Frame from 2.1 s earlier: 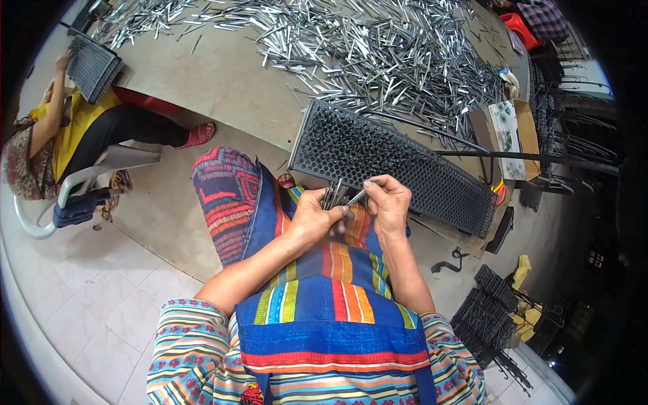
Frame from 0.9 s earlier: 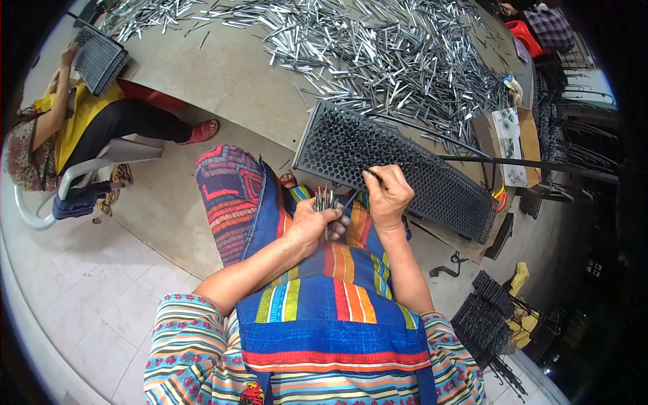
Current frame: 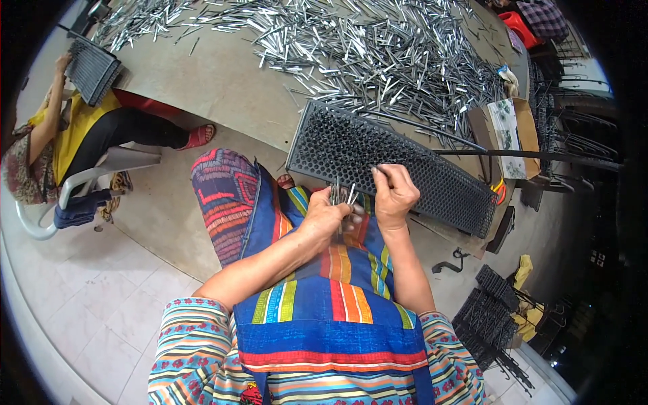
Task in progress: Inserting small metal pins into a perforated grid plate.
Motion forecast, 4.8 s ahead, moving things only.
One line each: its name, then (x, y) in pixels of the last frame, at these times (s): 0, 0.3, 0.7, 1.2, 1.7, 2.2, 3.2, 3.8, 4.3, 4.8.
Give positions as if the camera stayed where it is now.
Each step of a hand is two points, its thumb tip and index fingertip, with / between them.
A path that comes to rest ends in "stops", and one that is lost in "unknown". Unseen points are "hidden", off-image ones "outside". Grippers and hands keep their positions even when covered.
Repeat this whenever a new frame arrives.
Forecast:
bunch of metal pins: (340, 200) (340, 199) (339, 199) (339, 198) (337, 202) (332, 211) (322, 210) (311, 204) (308, 218) (298, 204)
metal pin: hidden hidden hidden hidden (357, 194) (383, 185) (381, 177) hidden hidden hidden
metal pin: hidden hidden hidden hidden hidden hidden hidden (330, 201) (329, 150) (322, 147)
left hand: (351, 207)/(356, 199) (351, 203)/(354, 194) (351, 200)/(354, 192) (350, 198)/(353, 192) (352, 206)/(356, 200) (341, 226)/(346, 218) (333, 221)/(334, 213) (326, 212)/(327, 208) (315, 229)/(321, 219) (309, 212)/(310, 203)
right hand: (380, 168)/(382, 167) (374, 175)/(375, 168) (375, 180)/(374, 170) (373, 177)/(374, 167) (365, 189)/(366, 188) (391, 179)/(392, 177) (380, 178)/(382, 175) (328, 204)/(328, 200) (323, 151)/(326, 149) (319, 147)/(322, 145)

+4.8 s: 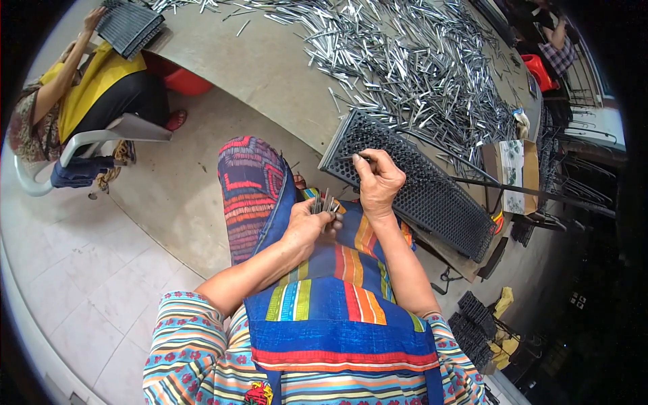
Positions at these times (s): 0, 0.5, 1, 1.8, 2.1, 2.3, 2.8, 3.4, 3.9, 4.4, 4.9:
metal pin: (361, 157) (347, 160) (343, 157) (341, 158) hidden hidden hidden hidden hidden hidden hidden
metal pin: hidden hidden hidden hidden hidden hidden (337, 196) (370, 162) (351, 163) hidden hidden
left hand: (333, 216)/(335, 207) (336, 204)/(337, 197) (334, 202)/(335, 194) (333, 197)/(332, 188) (336, 195)/(338, 189) (339, 196)/(340, 192) (339, 203)/(339, 195) (334, 215)/(336, 207) (334, 203)/(334, 193) (341, 205)/(342, 197) (342, 203)/(342, 197)
right hand: (358, 156)/(361, 155) (347, 160)/(350, 157) (345, 159)/(347, 158) (344, 162)/(346, 160) (340, 189)/(340, 187) (342, 189)/(341, 188) (341, 195)/(341, 192) (365, 161)/(368, 160) (354, 168)/(356, 162) (346, 196)/(344, 195) (349, 194)/(348, 194)

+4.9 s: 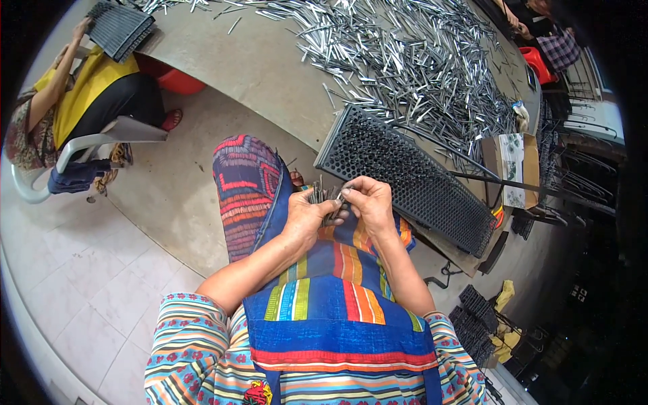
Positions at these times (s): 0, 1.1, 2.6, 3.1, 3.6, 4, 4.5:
bunch of metal pins: (321, 196) (325, 197) (329, 197) (333, 200) (335, 202) (337, 206) (341, 217)
metal pin: (339, 198) (355, 172) hidden hidden hidden hidden hidden
metal pin: hidden hidden (352, 189) (390, 173) (375, 178) hidden hidden
metal pin: hidden hidden hidden hidden hidden (356, 197) (380, 195)
left hand: (338, 201)/(338, 194) (337, 201)/(338, 193) (343, 201)/(345, 195) (341, 204)/(347, 200) (343, 208)/(346, 198) (352, 208)/(355, 204) (351, 226)/(356, 221)
right hand: (345, 191)/(344, 191) (357, 172)/(359, 167) (363, 181)/(364, 178) (386, 175)/(389, 172) (377, 180)/(380, 176) (358, 199)/(358, 197) (390, 191)/(391, 189)

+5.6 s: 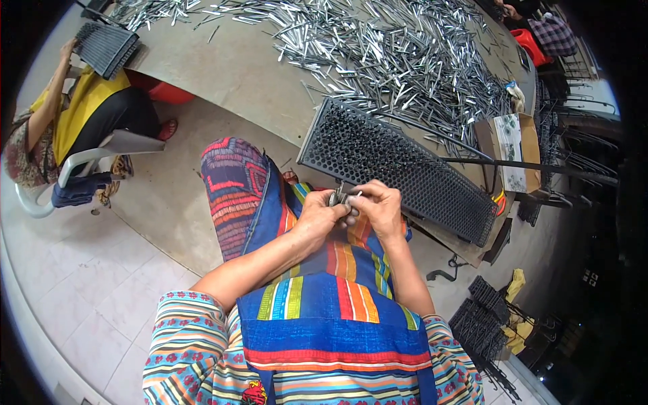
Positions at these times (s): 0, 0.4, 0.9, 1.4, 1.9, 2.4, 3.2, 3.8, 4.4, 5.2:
metal pin: (356, 196) (359, 203) (355, 212) (395, 181) (388, 176) (375, 185) (386, 178) (384, 176) (386, 179) hidden
right hand: (356, 198)/(357, 192) (363, 194)/(363, 193) (357, 202)/(356, 200) (392, 183)/(394, 180) (389, 177)/(391, 174) (373, 192)/(376, 188) (389, 180)/(390, 174) (388, 178)/(390, 173) (388, 180)/(390, 175) (345, 199)/(345, 198)

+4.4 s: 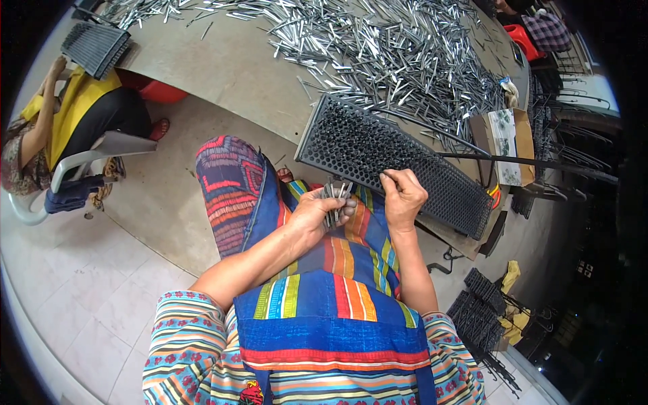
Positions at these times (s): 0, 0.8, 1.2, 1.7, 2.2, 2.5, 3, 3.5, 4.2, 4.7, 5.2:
bunch of metal pins: (334, 199) (328, 205) (313, 211) (307, 201) (305, 192) (310, 192) (310, 190) (313, 188) (313, 191) stops
metal pin: hidden (341, 199) (345, 155) (330, 151) (320, 152) hidden hidden hidden hidden hidden hidden
metal pin: hidden hidden hidden hidden hidden (325, 179) (342, 148) (326, 153) hidden hidden hidden
metal pin: hidden hidden hidden hidden hidden hidden hidden hidden (327, 178) (334, 182) (357, 158)
left hand: (343, 200)/(347, 192) (342, 208)/(345, 204) (318, 218)/(325, 212) (313, 210)/(319, 202) (311, 196)/(314, 187) (317, 191)/(321, 185) (317, 191)/(318, 181) (319, 190)/(322, 182) (323, 191)/(327, 185) (327, 192)/(331, 190) (323, 193)/(326, 186)
right hand: (386, 175)/(388, 171) (343, 196)/(344, 195) (340, 156)/(340, 153) (329, 153)/(329, 147) (326, 158)/(325, 151) (331, 164)/(331, 163) (339, 147)/(341, 146) (334, 158)/(331, 151) (326, 182)/(326, 181) (331, 180)/(331, 177) (352, 158)/(354, 155)

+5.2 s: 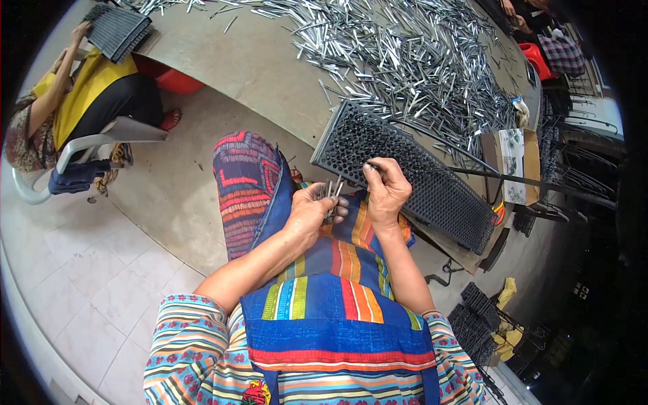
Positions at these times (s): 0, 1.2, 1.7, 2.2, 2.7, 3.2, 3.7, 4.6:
bunch of metal pins: (331, 196) (338, 200) (334, 201) (334, 200) (335, 200) (338, 205) (338, 217) (349, 207)
metal pin: hidden (349, 193) (380, 169) (368, 170) (363, 167) hidden hidden hidden
metal pin: hidden hidden hidden hidden hidden (352, 193) (385, 176) hidden
left hand: (336, 198)/(339, 192) (342, 203)/(348, 199) (339, 202)/(343, 194) (340, 201)/(344, 195) (342, 197)/(345, 192) (348, 202)/(353, 197) (343, 229)/(350, 220) (353, 206)/(358, 207)
right hand: (368, 166)/(370, 164) (353, 184)/(352, 181) (376, 169)/(378, 167) (368, 172)/(370, 167) (367, 172)/(368, 167) (354, 194)/(355, 192) (385, 177)/(387, 174) (358, 204)/(356, 201)

